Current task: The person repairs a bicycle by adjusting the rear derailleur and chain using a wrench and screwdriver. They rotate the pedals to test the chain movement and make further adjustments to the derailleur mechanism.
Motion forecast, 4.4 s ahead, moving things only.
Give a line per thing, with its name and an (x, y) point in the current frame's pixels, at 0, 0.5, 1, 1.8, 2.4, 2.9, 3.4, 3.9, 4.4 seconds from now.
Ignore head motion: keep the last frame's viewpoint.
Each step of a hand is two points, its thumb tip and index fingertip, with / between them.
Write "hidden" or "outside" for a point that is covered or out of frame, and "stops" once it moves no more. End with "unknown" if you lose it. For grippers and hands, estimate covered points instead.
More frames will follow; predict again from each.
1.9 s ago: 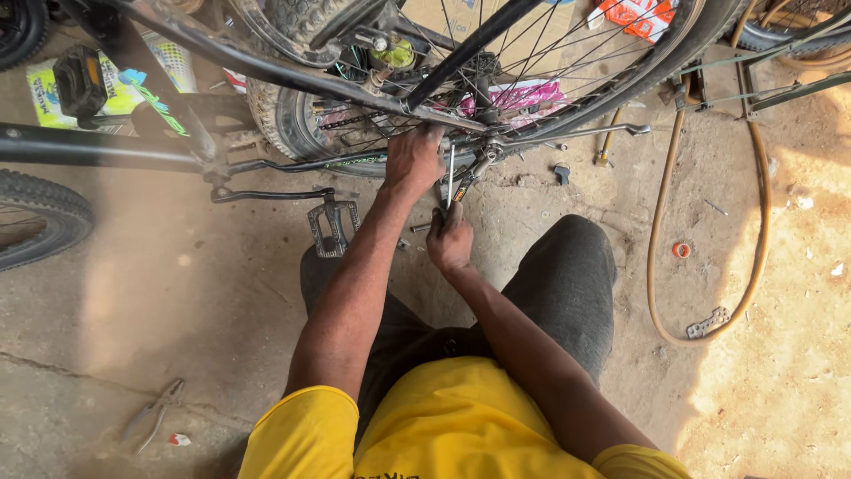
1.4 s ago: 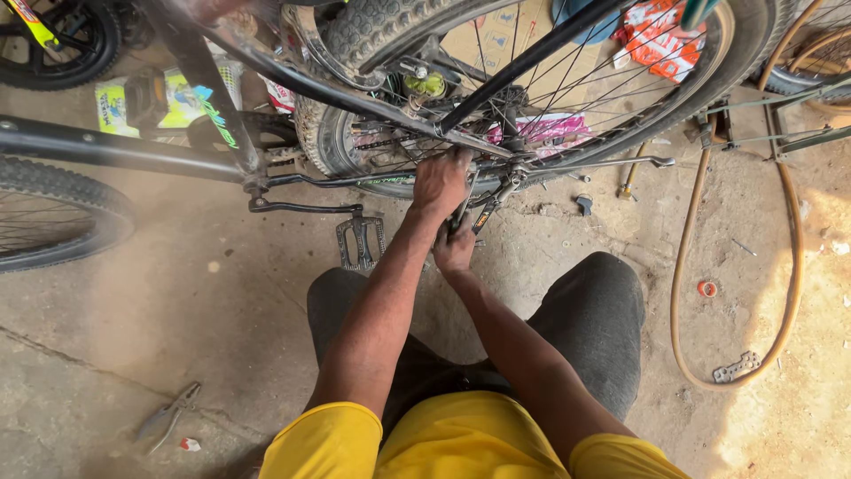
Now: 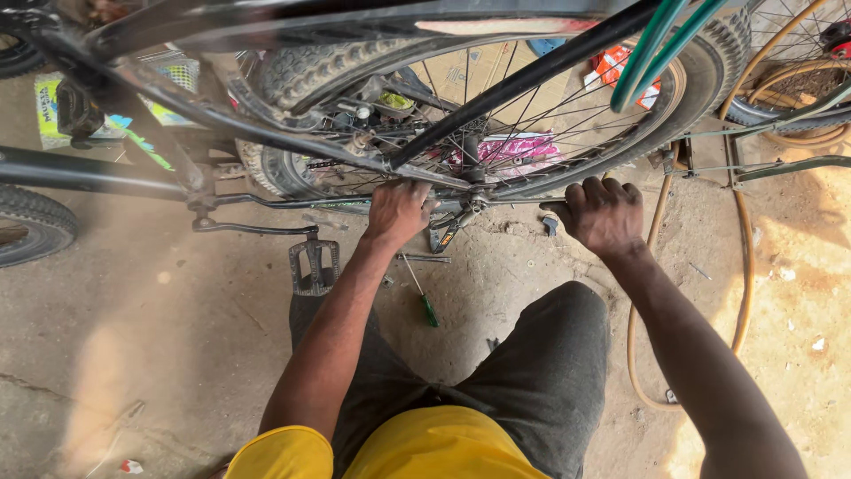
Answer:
long silver ring spanner: (545, 201) (541, 199) (479, 239) (469, 232) (480, 267) (452, 223) (448, 209) (540, 228) (549, 203)
left hand: (433, 200)/(424, 184) (424, 202)/(417, 170) (393, 203)/(383, 164) (382, 205)/(379, 164) (378, 203)/(385, 161) (382, 196)/(388, 162) (375, 194)/(380, 160) (463, 212)/(445, 171) (479, 208)/(461, 177)
right hand: (551, 207)/(580, 202) (552, 210)/(576, 203) (480, 283)/(486, 279) (460, 249)/(465, 258) (468, 271)/(470, 267) (449, 251)/(454, 245) (444, 237)/(450, 233) (556, 248)/(565, 252) (564, 215)/(578, 206)

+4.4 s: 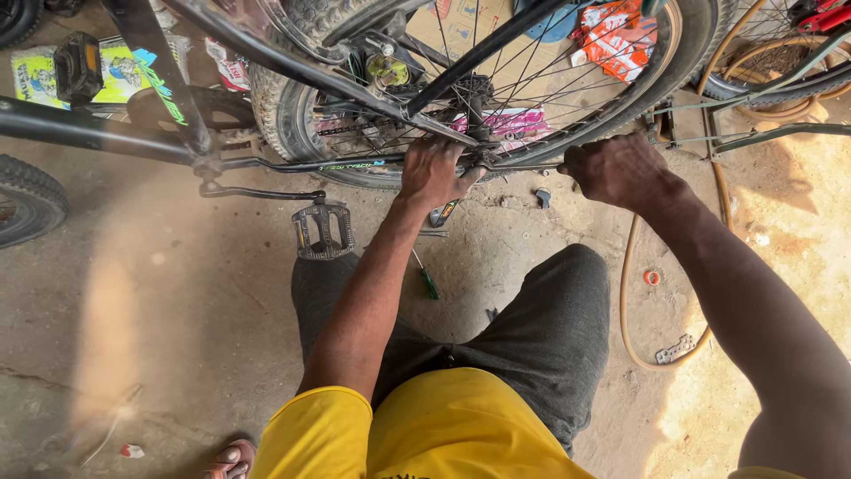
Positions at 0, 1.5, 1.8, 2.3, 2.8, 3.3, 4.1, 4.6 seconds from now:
left hand: (482, 172)/(464, 143) (481, 163)/(464, 131) (480, 169)/(463, 142) (484, 170)/(463, 146) (475, 183)/(462, 161) (453, 195)/(444, 183) (460, 177)/(456, 173) (445, 201)/(439, 193)
right hand: (568, 170)/(580, 160) (574, 157)/(554, 143) (540, 170)/(550, 162) (534, 180)/(547, 174) (539, 165)/(542, 164) (570, 179)/(565, 170) (531, 185)/(537, 189) (560, 203)/(564, 195)

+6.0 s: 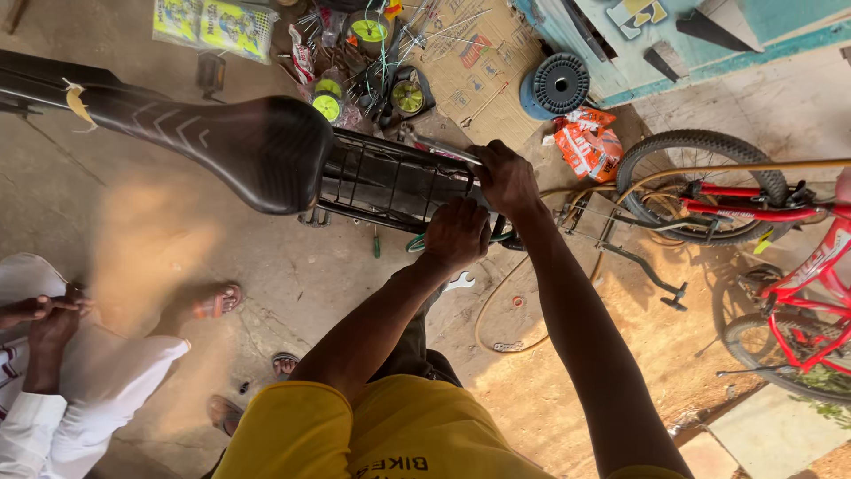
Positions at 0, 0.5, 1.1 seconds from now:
long silver ring spanner: (456, 154) (449, 150) (442, 135)
left hand: (485, 219)/(479, 216) (491, 216)/(481, 203) (511, 222)/(501, 214)

